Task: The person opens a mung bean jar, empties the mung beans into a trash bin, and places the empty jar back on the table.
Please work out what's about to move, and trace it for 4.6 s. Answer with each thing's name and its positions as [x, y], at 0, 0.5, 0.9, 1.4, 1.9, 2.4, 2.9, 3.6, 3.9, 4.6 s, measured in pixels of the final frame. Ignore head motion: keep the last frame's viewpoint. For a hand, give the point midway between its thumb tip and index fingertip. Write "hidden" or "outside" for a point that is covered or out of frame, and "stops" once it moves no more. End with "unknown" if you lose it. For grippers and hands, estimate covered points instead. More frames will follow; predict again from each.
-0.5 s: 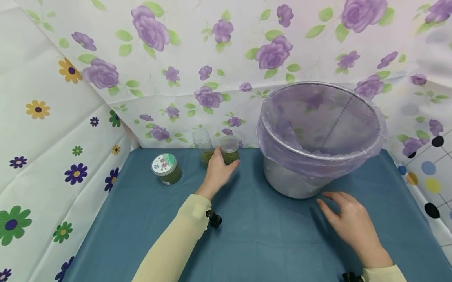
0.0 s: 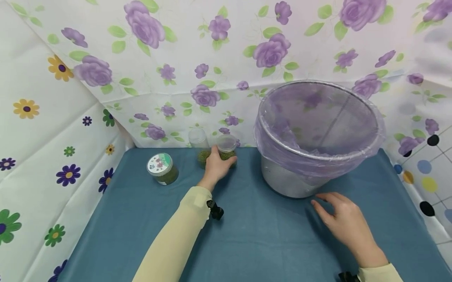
clear mung bean jar: [227, 150] [229, 160] [222, 168] [228, 179] [250, 191] [255, 197] [256, 198] [256, 199] [255, 197] [254, 200]
clear round jar lid: [226, 143] [227, 150] [219, 155] [233, 170] [260, 185] [267, 194] [271, 195] [272, 196] [270, 195] [268, 199]
left hand: [225, 149] [228, 158] [223, 164] [230, 179] [250, 191] [254, 194] [253, 196] [253, 198] [251, 196] [250, 200]
right hand: [309, 198] [307, 199] [300, 203] [291, 202] [273, 190] [256, 189] [258, 189] [259, 191] [258, 189] [256, 194]

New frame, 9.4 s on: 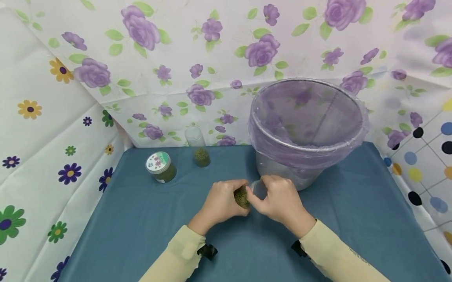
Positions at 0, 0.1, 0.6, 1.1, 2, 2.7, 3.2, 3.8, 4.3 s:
right hand: [253, 191] [250, 189] [246, 189] [244, 190] [245, 185] [243, 191] [246, 185] [247, 183] [245, 187]

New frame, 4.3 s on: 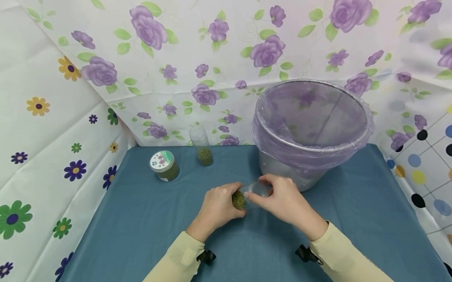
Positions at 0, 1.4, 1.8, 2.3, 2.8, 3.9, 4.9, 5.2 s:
clear mung bean jar: [245, 197] [244, 195] [243, 196] [243, 196] [241, 197] [227, 190] stops
left hand: [242, 196] [240, 195] [239, 195] [240, 196] [238, 196] [225, 191] stops

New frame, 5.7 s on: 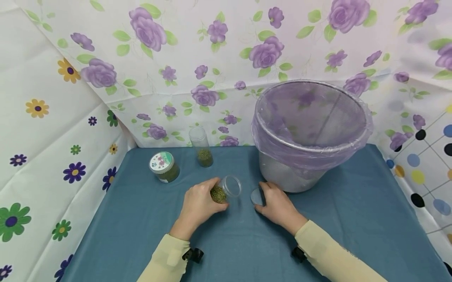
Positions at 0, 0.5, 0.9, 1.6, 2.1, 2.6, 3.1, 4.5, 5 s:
clear mung bean jar: [225, 190] [221, 188] [220, 187] [218, 185] [218, 183] [218, 182] [215, 173] [236, 109] [246, 107]
left hand: [223, 192] [221, 189] [220, 189] [218, 187] [217, 186] [217, 185] [214, 177] [231, 112] [238, 108]
right hand: [254, 192] [251, 196] [279, 159] [368, 102] [364, 104] [354, 115] [356, 118] [358, 118] unknown

